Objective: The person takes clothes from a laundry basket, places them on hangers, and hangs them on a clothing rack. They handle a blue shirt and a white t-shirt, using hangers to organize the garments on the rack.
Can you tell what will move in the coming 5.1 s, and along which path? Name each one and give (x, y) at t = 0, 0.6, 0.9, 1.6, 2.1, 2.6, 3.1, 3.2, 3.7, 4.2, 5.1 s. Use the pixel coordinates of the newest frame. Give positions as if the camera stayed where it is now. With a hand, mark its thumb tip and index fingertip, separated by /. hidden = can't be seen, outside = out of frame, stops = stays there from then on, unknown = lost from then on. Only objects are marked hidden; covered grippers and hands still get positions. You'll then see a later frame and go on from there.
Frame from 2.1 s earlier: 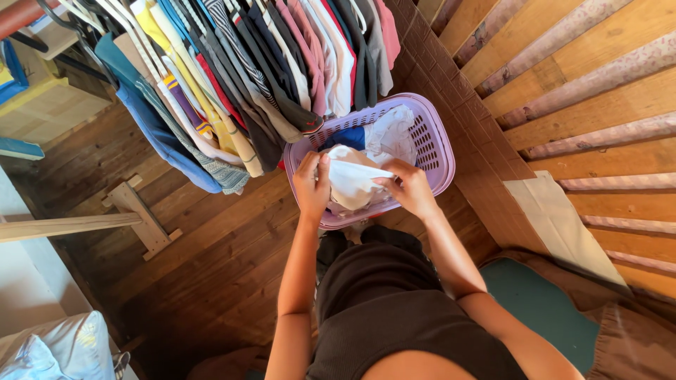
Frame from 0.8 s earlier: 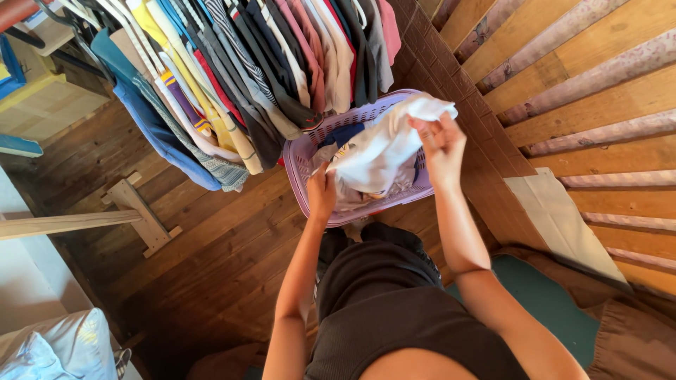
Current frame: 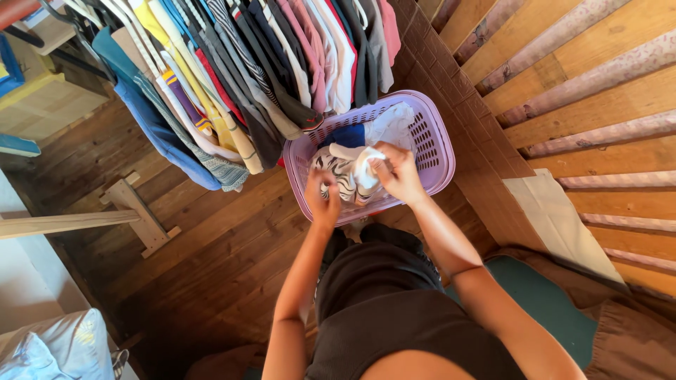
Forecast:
white printed t-shirt: (349, 172) (384, 159) (373, 158) (346, 176) (346, 175) (346, 169) (360, 176) (364, 180) (357, 174) (360, 170) (365, 173)
left hand: (335, 180)/(336, 180) (331, 178)/(334, 181) (329, 167)/(339, 164) (318, 155)/(327, 149) (323, 154)/(317, 143) (364, 190)/(356, 175) (356, 180)/(355, 185) (348, 174)/(351, 178) (339, 169)/(346, 166) (342, 159)/(330, 144) (356, 172)/(355, 180)
right hand: (372, 155)/(367, 160) (423, 123)/(413, 129) (432, 111)/(423, 116) (366, 171)/(365, 172) (374, 165)/(374, 171) (381, 160)/(379, 170) (386, 147)/(379, 145) (379, 157)/(376, 151) (372, 175)/(373, 172) (389, 168)/(385, 172) (388, 164)/(387, 167)

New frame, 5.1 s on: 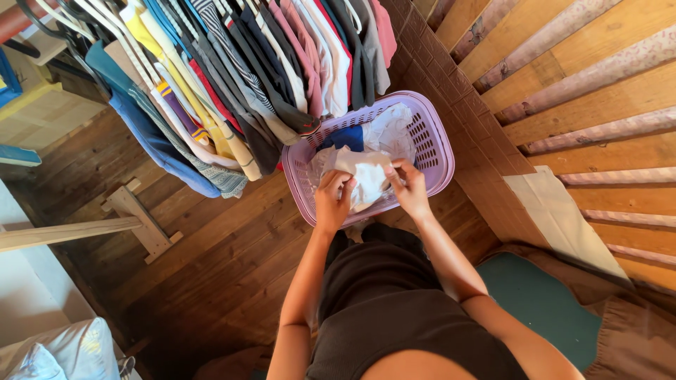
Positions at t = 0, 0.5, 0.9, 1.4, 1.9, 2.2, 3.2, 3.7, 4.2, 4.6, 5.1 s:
white printed t-shirt: (362, 177) (356, 172) (348, 180) (364, 184) (353, 185) (352, 184) (343, 187) (338, 176) (356, 171) (353, 176) (340, 182)
left hand: (353, 177)/(353, 185) (354, 175)/(355, 184) (318, 168)/(327, 177) (366, 182)/(361, 178) (324, 166)/(338, 168) (330, 166)/(342, 170) (352, 207)/(353, 206) (296, 190)/(309, 175) (328, 162)/(324, 161) (328, 153)/(332, 155) (343, 148)/(351, 151)
right hand: (385, 168)/(385, 171) (362, 185)/(368, 172) (374, 178)/(373, 179) (382, 172)/(379, 177) (377, 169)/(377, 171) (363, 186)/(367, 177) (367, 190)/(352, 166) (386, 169)/(380, 164) (391, 172)/(386, 170) (387, 183)/(378, 185) (374, 173)/(374, 159)

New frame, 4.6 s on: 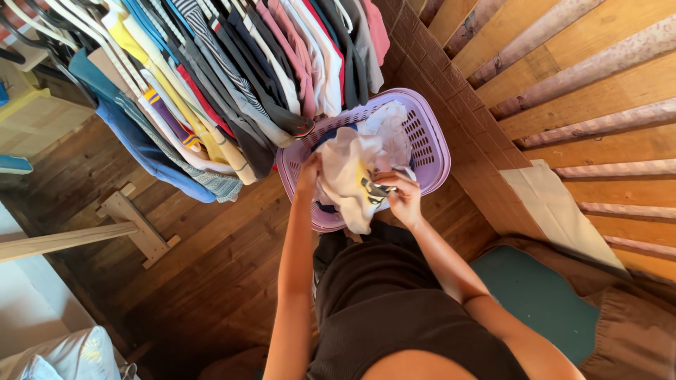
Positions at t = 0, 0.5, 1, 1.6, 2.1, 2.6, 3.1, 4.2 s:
white printed t-shirt: (349, 176) (336, 184) (368, 178) (379, 172) (375, 170) (365, 169) (367, 171) (375, 166)
left hand: (323, 153)/(327, 155) (338, 150)/(346, 152) (342, 174)/(343, 182) (345, 194)/(341, 184) (348, 196)/(340, 186) (313, 182)/(317, 174) (317, 187)/(318, 183) (291, 173)/(293, 175)
right hand: (383, 184)/(375, 186) (370, 173)/(369, 159) (406, 155)/(399, 151) (437, 153)/(424, 153) (417, 153)/(411, 147) (434, 153)/(432, 136) (436, 142)/(429, 134) (471, 108)/(457, 112)

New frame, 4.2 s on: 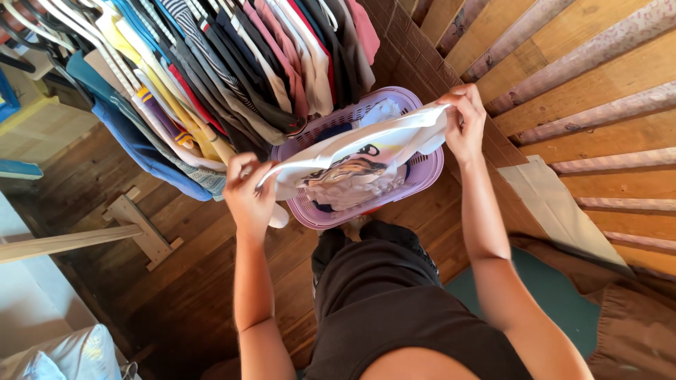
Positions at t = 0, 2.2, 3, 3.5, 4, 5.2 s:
white printed t-shirt: (357, 156) (132, 305) (108, 307) (76, 315) (118, 314) (75, 270)
left hand: (274, 163)/(276, 164) outside/(98, 369) (26, 374)/(20, 345) (1, 373)/(13, 353) (58, 333)/(52, 336) (15, 306)/(19, 298)
right hand: (452, 98)/(438, 102) (219, 235)/(223, 238) (136, 204)/(129, 211) (119, 243)/(115, 236) (152, 235)/(141, 234) (111, 223)/(118, 222)

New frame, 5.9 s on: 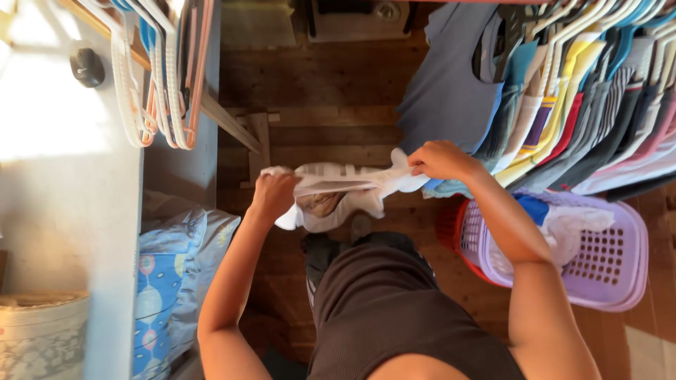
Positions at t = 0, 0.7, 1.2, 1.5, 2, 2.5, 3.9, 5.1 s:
white printed t-shirt: (340, 192) (311, 176) (278, 177) (272, 185) (271, 182) (277, 178) (324, 178) (313, 185)
cream plastic hanger: hidden hidden (192, 69) (190, 69) (203, 61) (275, 65) (346, 170) (325, 168)
left hand: (286, 192)/(299, 186) (271, 180)/(280, 167) (253, 182)/(263, 167) (245, 187)/(255, 173) (243, 184)/(256, 173) (249, 179)/(259, 172) (316, 175)/(324, 167) (307, 170)/(293, 176)
right hand: (412, 174)/(413, 171) (349, 153)/(348, 151) (206, 104)/(213, 93) (179, 86)/(189, 90) (192, 69)/(190, 74) (314, 110)/(312, 111) (383, 173)/(396, 179) (358, 171)/(359, 157)

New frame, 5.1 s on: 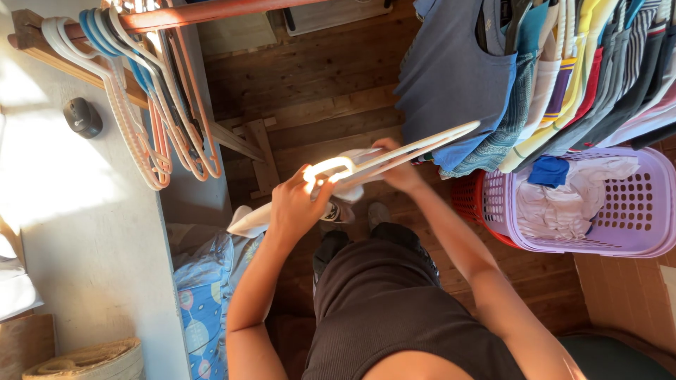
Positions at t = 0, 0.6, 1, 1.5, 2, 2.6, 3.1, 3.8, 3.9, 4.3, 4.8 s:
white printed t-shirt: (336, 190) (356, 181) (350, 177) (348, 179) (330, 181) (339, 180) (334, 179) (332, 169) (339, 166) (370, 123) (416, 96)
cream plastic hanger: (351, 174) (342, 189) (333, 179) (350, 178) (351, 159) (343, 167) (327, 167) (337, 159) (346, 146) (400, 68) (448, 18)
left hand: (332, 180)/(318, 188) (322, 199)/(314, 204) (330, 185)/(310, 200) (331, 197)/(317, 169) (236, 186)/(248, 186) (333, 171)/(323, 176) (319, 168)/(305, 175) (321, 151)/(318, 161) (331, 147)/(327, 143) (342, 143)/(348, 139) (356, 152)/(364, 150)
right hand: (375, 164)/(373, 149) (444, 146)/(428, 143) (419, 145)/(398, 141) (381, 154)/(385, 159) (413, 134)/(416, 140) (385, 155)/(399, 152) (429, 131)/(429, 136) (415, 172)/(419, 172) (416, 168)/(425, 174) (443, 137)/(452, 153) (452, 90)/(451, 110)

